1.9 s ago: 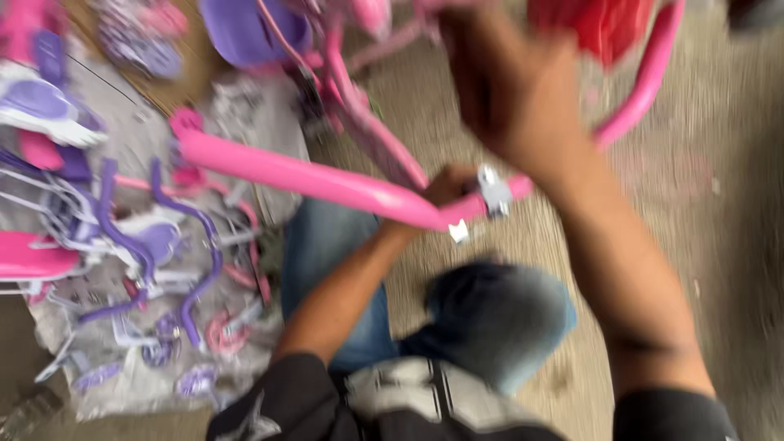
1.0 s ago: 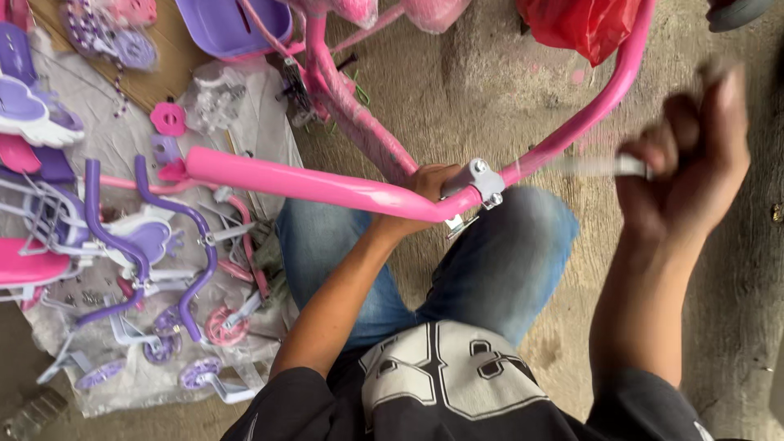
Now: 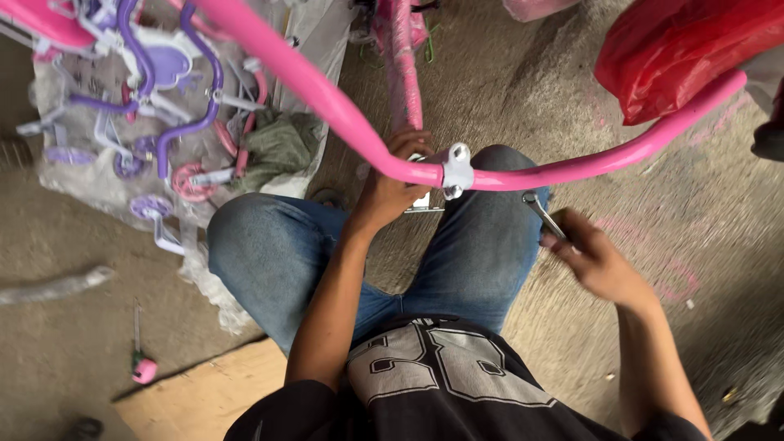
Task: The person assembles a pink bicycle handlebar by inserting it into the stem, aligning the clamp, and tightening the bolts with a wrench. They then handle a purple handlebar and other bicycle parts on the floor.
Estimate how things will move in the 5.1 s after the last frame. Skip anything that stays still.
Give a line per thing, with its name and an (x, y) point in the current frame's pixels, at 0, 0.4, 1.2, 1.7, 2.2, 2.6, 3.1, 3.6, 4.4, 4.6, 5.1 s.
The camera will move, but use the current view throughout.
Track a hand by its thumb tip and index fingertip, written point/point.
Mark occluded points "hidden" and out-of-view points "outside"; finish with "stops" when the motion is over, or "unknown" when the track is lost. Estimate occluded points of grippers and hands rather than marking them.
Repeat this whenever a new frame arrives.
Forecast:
pink handlebar with stem: (448, 176) (507, 134) (420, 136) (373, 150) (412, 149) (414, 149) (434, 116) (432, 116) (549, 56) (538, 72) (529, 99)
metal wrench: (548, 219) (569, 232) (429, 162) (386, 176) (436, 177) (428, 171) (442, 120) (434, 101) hidden hidden hidden
pink bicycle frame with saddle: (402, 61) (400, 81) (375, 76) (366, 74) (356, 93) (360, 88) (375, 89) (389, 78) (400, 68) (400, 70) (401, 81)
left hand: (428, 179)/(427, 154) (456, 162)/(441, 135) (423, 154)/(415, 125) (394, 162)/(378, 129) (401, 169)/(380, 133) (414, 177)/(387, 132) (374, 179)/(374, 158) (366, 123)/(382, 130) (380, 126)/(390, 132) (376, 127)/(388, 133) (381, 149)/(388, 155)
right hand: (539, 249)/(543, 246) (573, 245)/(562, 237) (443, 146)/(423, 118) (392, 137)/(359, 120) (428, 158)/(401, 135) (429, 162)/(403, 140) (438, 163)/(431, 116) (430, 166)/(424, 117) (443, 31)/outside (395, 1)/outside outside

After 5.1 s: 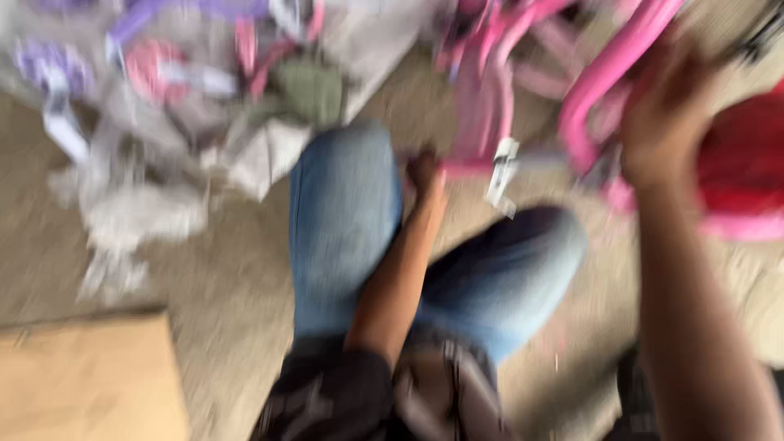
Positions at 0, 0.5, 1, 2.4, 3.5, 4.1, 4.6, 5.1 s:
pink handlebar with stem: (590, 164) (543, 191) (505, 195) (552, 208) (548, 275) (545, 271) (565, 285) (599, 285)
metal wrench: hidden (683, 181) (578, 295) (651, 261) (543, 290) (548, 292) (574, 307) (593, 306)
pink bicycle frame with saddle: (484, 96) (469, 101) (453, 105) (629, 56) (474, 97) (478, 104) (480, 108) (490, 102)
left hand: (423, 146)/(427, 154) (414, 140)/(415, 148) (403, 139)/(397, 156) (613, 193)/(600, 183) (419, 230)/(416, 182) (432, 232)/(424, 186) (441, 232)/(429, 189) (443, 228)/(456, 197)
right hand: (640, 41)/(624, 56) (673, 227)/(666, 202) (563, 288)/(565, 299) (611, 227)/(601, 225) (526, 263)/(522, 254) (525, 260)/(527, 245) (544, 274)/(536, 262) (579, 282)/(571, 273)

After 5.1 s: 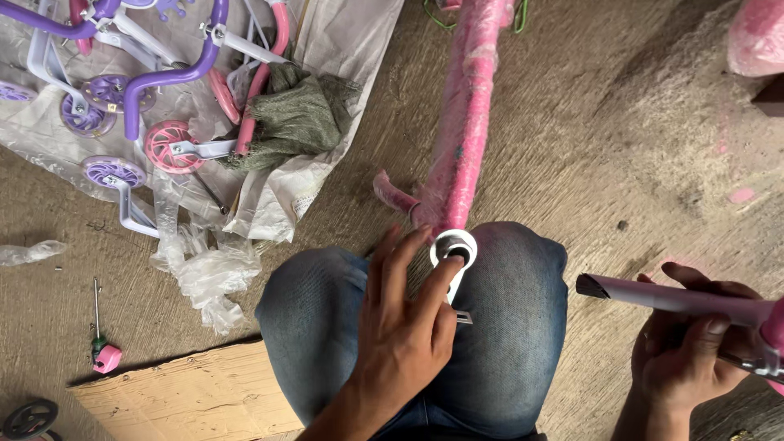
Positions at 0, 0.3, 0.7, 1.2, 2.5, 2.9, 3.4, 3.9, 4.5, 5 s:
pink handlebar with stem: (766, 328) outside outside outside (730, 384) (715, 394) (692, 354) (713, 396) (675, 394) (710, 379)
metal wrench: (750, 365) outside outside outside hidden hidden hidden outside outside (718, 428)
pink bicycle frame with saddle: (467, 110) (472, 117) (479, 112) (494, 90) (446, 232) (449, 244) (446, 243) (453, 206) (446, 231) (450, 226)
left hand: (445, 294)/(451, 256) (438, 269)/(446, 238) (443, 252)/(443, 231) (456, 233)/(454, 215) (422, 391)/(446, 385) (429, 410)/(456, 409) (426, 408)/(454, 401) (433, 354)/(455, 348) (479, 383)/(453, 337) (504, 375)/(493, 338)
right hand: (721, 323)/(709, 298) (764, 340)/(752, 306) outside outside outside/(747, 411) outside/(739, 435) (743, 399)/(710, 385) (637, 357)/(634, 318) (595, 373)/(588, 326) (606, 373)/(606, 318)

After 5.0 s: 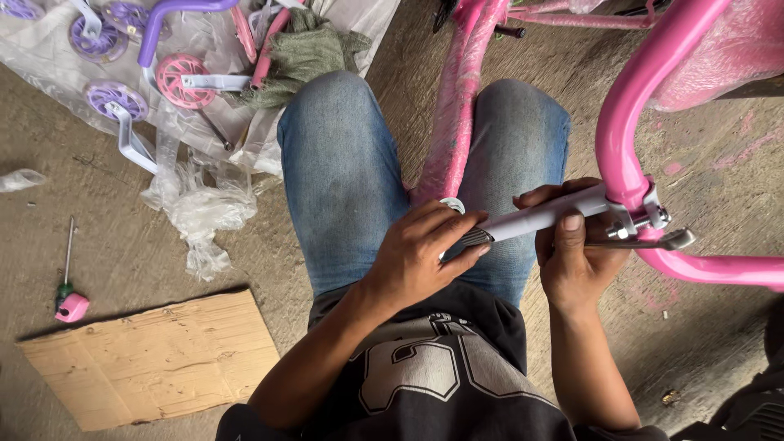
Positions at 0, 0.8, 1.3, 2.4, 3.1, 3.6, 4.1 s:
pink handlebar with stem: (635, 208) (537, 251) (541, 253) (534, 241) (524, 224) (518, 220) (520, 207)
metal wrench: (639, 243) (551, 295) (556, 300) (545, 286) (553, 252) (584, 223) (548, 173)
pink bicycle frame with saddle: (458, 104) (450, 111) (454, 102) (452, 103) (448, 81) (458, 69) (451, 75)
left hand: (487, 248)/(480, 214) (455, 232)/(452, 193) (460, 231)/(451, 180) (461, 225)/(448, 197) (456, 222)/(456, 198) (458, 221)/(451, 196) (443, 228)/(448, 193)
right hand: (566, 215)/(566, 187) (491, 239)/(504, 207) (484, 241)/(501, 205) (467, 239)/(481, 188) (483, 231)/(494, 170) (535, 242)/(518, 201) (532, 219)/(509, 195)

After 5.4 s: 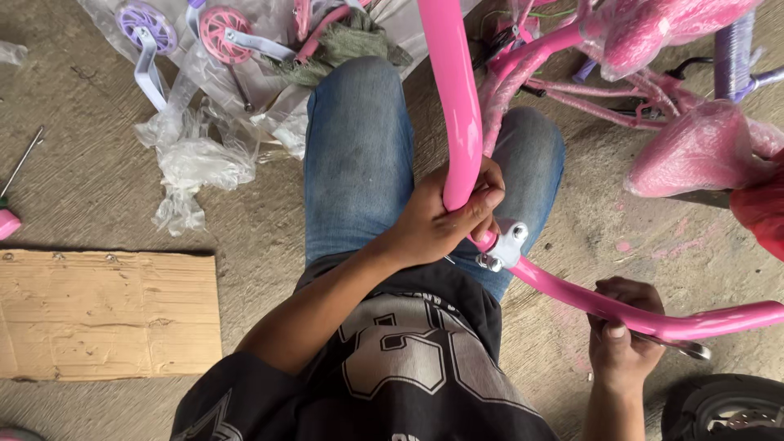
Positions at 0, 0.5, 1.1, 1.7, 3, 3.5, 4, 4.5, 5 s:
pink handlebar with stem: (500, 247) (497, 253) (506, 257) (494, 241) (512, 225) (539, 197) (501, 159) (466, 216) (469, 259)
metal wrench: (671, 343) (684, 374) (680, 361) (649, 390) (647, 327) (717, 344) (658, 293) (574, 345) (538, 376)
pink bicycle frame with saddle: (502, 86) (502, 86) (502, 86) (502, 86) (485, 100) (529, 70) (512, 73) (501, 93) (488, 118)
left hand: (498, 202)/(497, 197) (493, 205)/(500, 210) (496, 212)/(508, 221) (493, 184)/(508, 192) (488, 143)/(466, 164) (480, 141)/(476, 182) (459, 133)/(475, 132) (435, 148)/(459, 169) (428, 167)/(449, 190)
right hand: (618, 328)/(616, 302) (615, 327)/(606, 317) (616, 321)/(603, 313) (572, 326)/(569, 324) (598, 295)/(592, 272) (640, 286)/(633, 267) (591, 243)/(590, 228) (531, 300)/(532, 282) (508, 330)/(507, 309)

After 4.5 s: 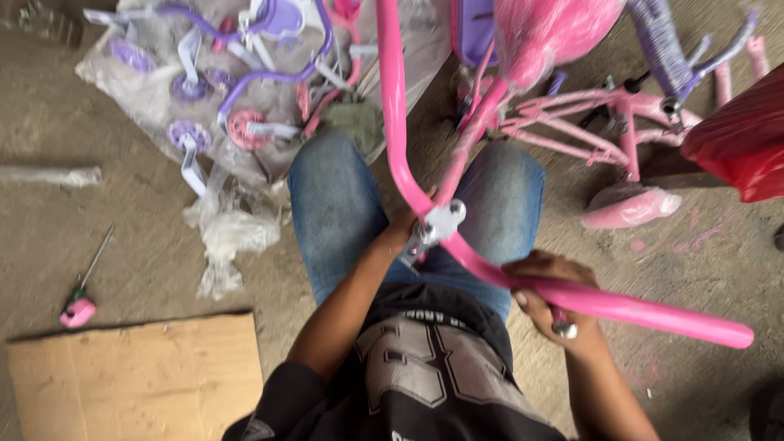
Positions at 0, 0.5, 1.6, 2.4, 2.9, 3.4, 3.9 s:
pink handlebar with stem: (439, 224) (458, 266) (475, 289) (491, 303) (447, 273) (473, 291) (487, 299)
metal wrench: (561, 323) (548, 367) (640, 365) (610, 365) (598, 370) (615, 294) (565, 250)
pink bicycle frame with saddle: (475, 129) (470, 151) (471, 165) (471, 165) (471, 165) (471, 165) (461, 163)
left hand: (426, 184)/(453, 199) (424, 202)/(450, 220) (442, 274)/(423, 240) (588, 233)/(592, 187) (601, 260)/(608, 205) (423, 302)/(408, 261) (440, 285)/(426, 251)
right hand: (513, 289)/(514, 274) (511, 328)/(507, 310) (564, 357)/(552, 328) (548, 346)/(545, 331) (542, 361)/(543, 338) (621, 289)/(589, 288) (555, 240)/(530, 247)

